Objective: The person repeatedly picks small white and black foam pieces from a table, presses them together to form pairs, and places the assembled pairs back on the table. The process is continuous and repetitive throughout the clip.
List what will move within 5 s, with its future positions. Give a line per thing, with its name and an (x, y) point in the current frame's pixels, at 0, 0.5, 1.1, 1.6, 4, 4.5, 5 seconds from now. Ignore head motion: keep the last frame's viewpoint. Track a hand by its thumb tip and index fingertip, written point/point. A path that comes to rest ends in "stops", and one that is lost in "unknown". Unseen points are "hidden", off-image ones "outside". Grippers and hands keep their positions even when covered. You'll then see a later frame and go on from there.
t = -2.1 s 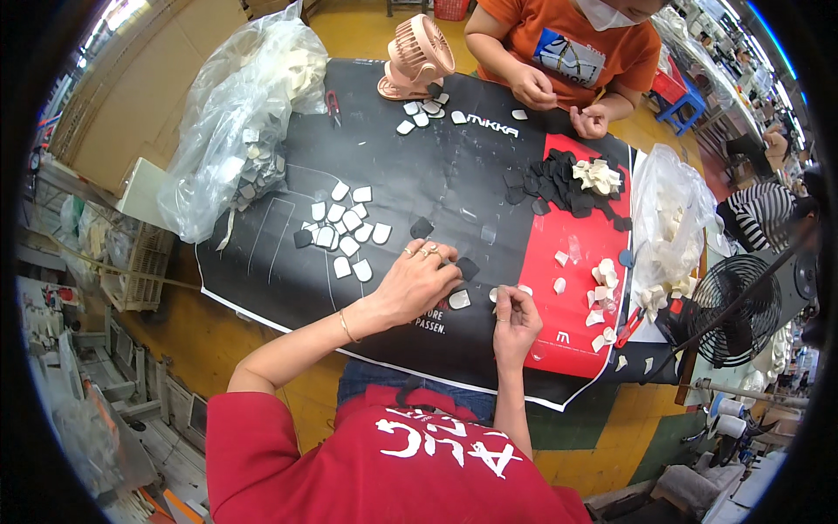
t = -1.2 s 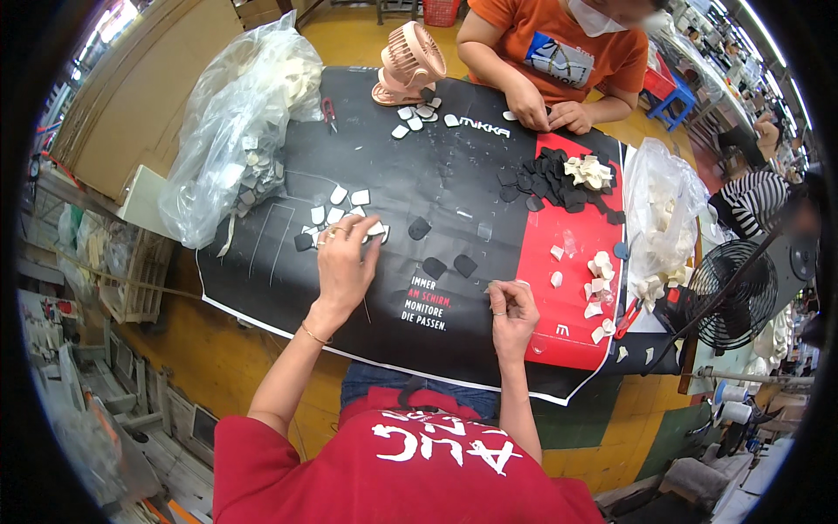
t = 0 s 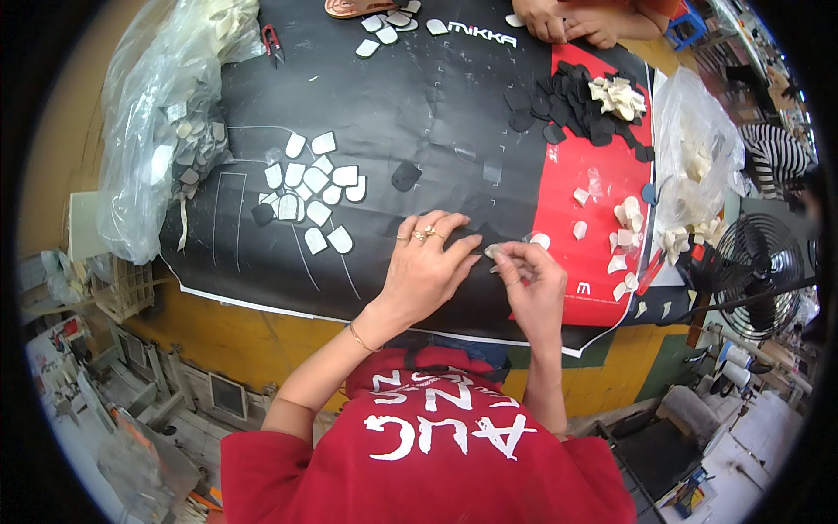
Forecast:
white foam piece: (494, 252) (484, 241) (482, 242) (481, 242) (488, 236) (478, 275) (468, 273)
black foam piece: (486, 236) (475, 243) (473, 243) (474, 243) (488, 237) (482, 289) (471, 299)
left hand: (471, 259)/(475, 241) (467, 281)/(472, 254) (468, 281)/(471, 254) (466, 279)/(471, 256) (467, 277)/(471, 245) (468, 295)/(466, 281) (450, 290)/(463, 280)
right hand: (497, 254)/(497, 247) (491, 237)/(491, 233) (487, 238)/(490, 234) (492, 241)/(490, 235) (486, 229)/(511, 214) (515, 217)/(524, 221) (545, 205)/(553, 203)

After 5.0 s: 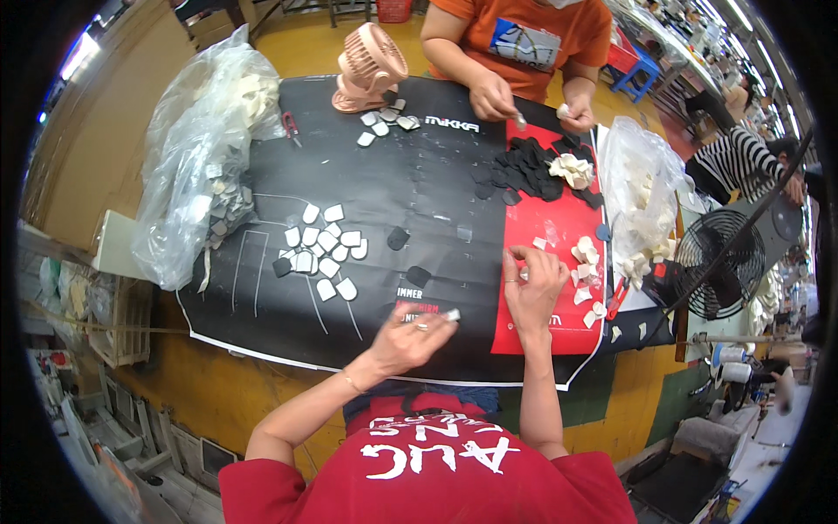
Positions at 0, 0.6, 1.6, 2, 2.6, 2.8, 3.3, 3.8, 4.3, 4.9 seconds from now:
white foam piece: (452, 316) (328, 265) stops
black foam piece: (418, 275) (418, 275) (418, 275) (439, 291) (439, 297) (438, 297) (437, 295) (439, 295) (443, 295) (446, 294)
white foam piece: (540, 242) (539, 243) (469, 332) (465, 305) (445, 294) stops
left hand: (438, 334)/(449, 323) (430, 313)/(420, 279) (461, 339)/(460, 332) (426, 313)/(427, 289) (441, 330)/(436, 301) (442, 331)/(436, 303) (442, 333)/(437, 304) (442, 327)/(439, 295) stops
right hand: (510, 255)/(517, 253) (545, 241)/(551, 234) (471, 335)/(471, 325) (468, 306)/(471, 305) (453, 294)/(455, 293) (452, 295)/(455, 294) (450, 296)/(454, 295) (450, 295)/(453, 295) (457, 296)/(464, 298) (461, 289)/(490, 268)

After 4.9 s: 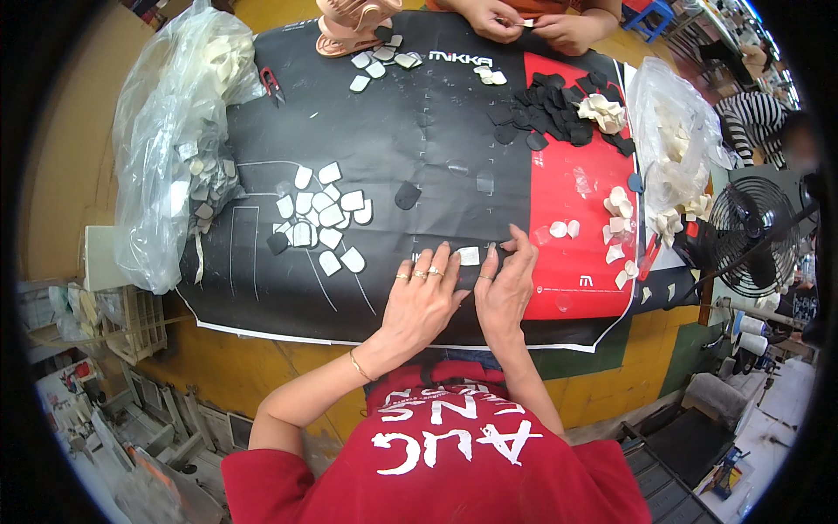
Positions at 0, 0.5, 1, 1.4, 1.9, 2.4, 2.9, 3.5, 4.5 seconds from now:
white foam piece: (467, 255) (467, 254) (377, 268) (304, 278) stops
white foam piece: (558, 229) (558, 229) (558, 229) (555, 229) (538, 290) (506, 297) (486, 302) (479, 299) (488, 269)
left hand: (458, 293)/(454, 257) (462, 287)/(455, 254) (342, 256)/(312, 226) (473, 288)/(473, 259) (527, 302)/(523, 286) (501, 299)/(486, 296) (472, 306)/(467, 260) (467, 305)/(468, 294) (456, 284)/(464, 257)
right hand: (482, 247)/(515, 224) (496, 240)/(521, 216) (564, 245)/(574, 241) (553, 227)/(566, 226) (535, 287)/(533, 277) (528, 296)/(540, 263) (495, 292)/(496, 287) (480, 304)/(483, 294) (495, 265)/(497, 265)

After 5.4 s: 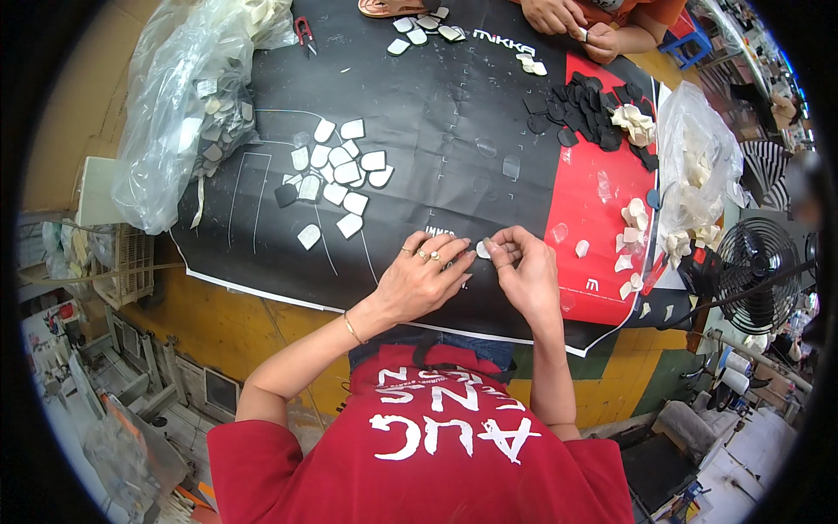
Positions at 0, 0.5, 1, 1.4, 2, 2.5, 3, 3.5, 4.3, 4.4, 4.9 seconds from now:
white foam piece: (483, 249) (481, 249) (482, 250) (485, 247) (484, 245) (483, 246) (363, 199) stops
white foam piece: (581, 248) (581, 248) (581, 248) (581, 248) (581, 248) (581, 248) (581, 248) (581, 248) (559, 244) (542, 246) (495, 251)
bunch of black foam pieces: hidden hidden (541, 121) (541, 121) (541, 121) (541, 121) (548, 127) (548, 150) (515, 195) stops
black foam piece: hidden hidden hidden hidden hidden hidden hidden (558, 143) (574, 160) stops
left hand: (460, 277)/(469, 256) (459, 276)/(475, 253) (458, 276)/(473, 253) (458, 277)/(473, 254) (456, 273)/(472, 251) (458, 268)/(469, 251) (360, 208)/(330, 170) (428, 233)/(418, 195) (500, 263)/(503, 247) (510, 259)/(512, 249) (483, 246)/(484, 224)
right hand: (490, 241)/(496, 244) (490, 243)/(495, 247) (492, 243)/(502, 246) (493, 242)/(506, 242) (481, 236)/(511, 230) (499, 225)/(518, 223) (545, 136)/(558, 125) (510, 163)/(523, 146) (556, 255)/(566, 252) (541, 263)/(552, 259) (541, 281)/(551, 269)

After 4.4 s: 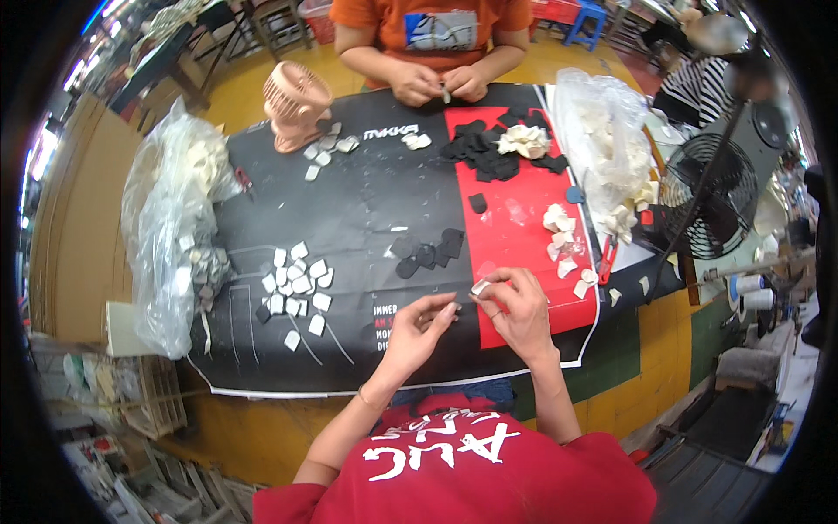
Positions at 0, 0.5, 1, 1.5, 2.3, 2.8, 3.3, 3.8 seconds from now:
white foam piece: (479, 287) (441, 307) (449, 297) (463, 300) (442, 315) stops
black foam piece: hidden hidden (407, 268) (407, 268) (435, 321) stops
left hand: (452, 309)/(456, 300) (429, 307)/(423, 289) (436, 304)/(431, 301) (441, 311)/(430, 299) (433, 343)/(433, 325) stops
right hand: (482, 301)/(488, 294) (488, 316)/(493, 303) (452, 319)/(465, 295) (465, 302)/(463, 294) (447, 312)/(451, 309) stops

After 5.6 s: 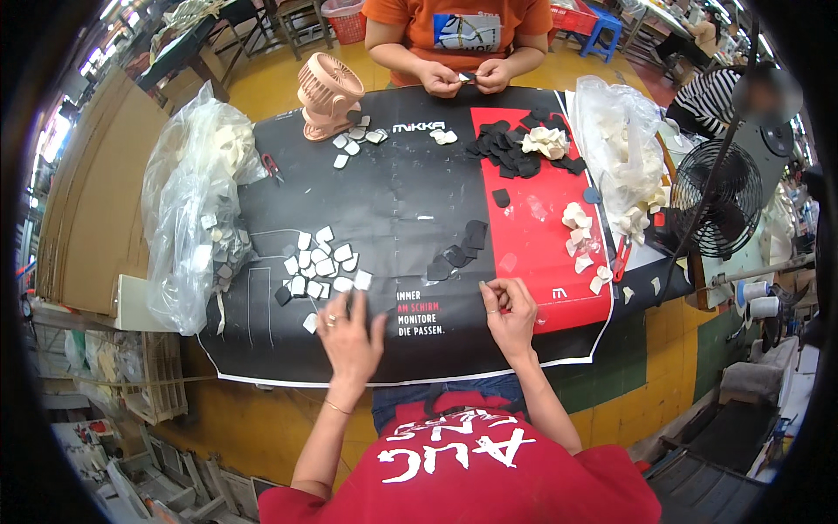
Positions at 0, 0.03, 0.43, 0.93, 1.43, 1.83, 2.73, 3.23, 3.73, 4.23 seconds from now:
bunch of black foam pieces: (458, 253) (458, 253) (461, 250) (461, 230) stops
black foam piece: (439, 270) (439, 270) (416, 265) (389, 260) hidden hidden (414, 231) stops
black foam piece: hidden hidden hidden hidden hidden hidden hidden (455, 273) (427, 260) (425, 261)
left hand: (392, 321)/(375, 294) (377, 313)/(358, 288) (444, 280)/(436, 265) (381, 261)/(386, 261) (445, 273)/(440, 254) (463, 245)/(455, 239) (473, 276)/(466, 261) (457, 276)/(454, 273) (418, 255)/(413, 247) (480, 288)/(474, 276)
right hand: (484, 286)/(491, 287) (483, 287)/(491, 287) (461, 282)/(461, 264) (439, 301)/(438, 276) (515, 286)/(522, 264) (476, 276)/(483, 252) (484, 285)/(489, 268) (485, 284)/(490, 263) (489, 282)/(492, 258) (506, 258)/(514, 231)

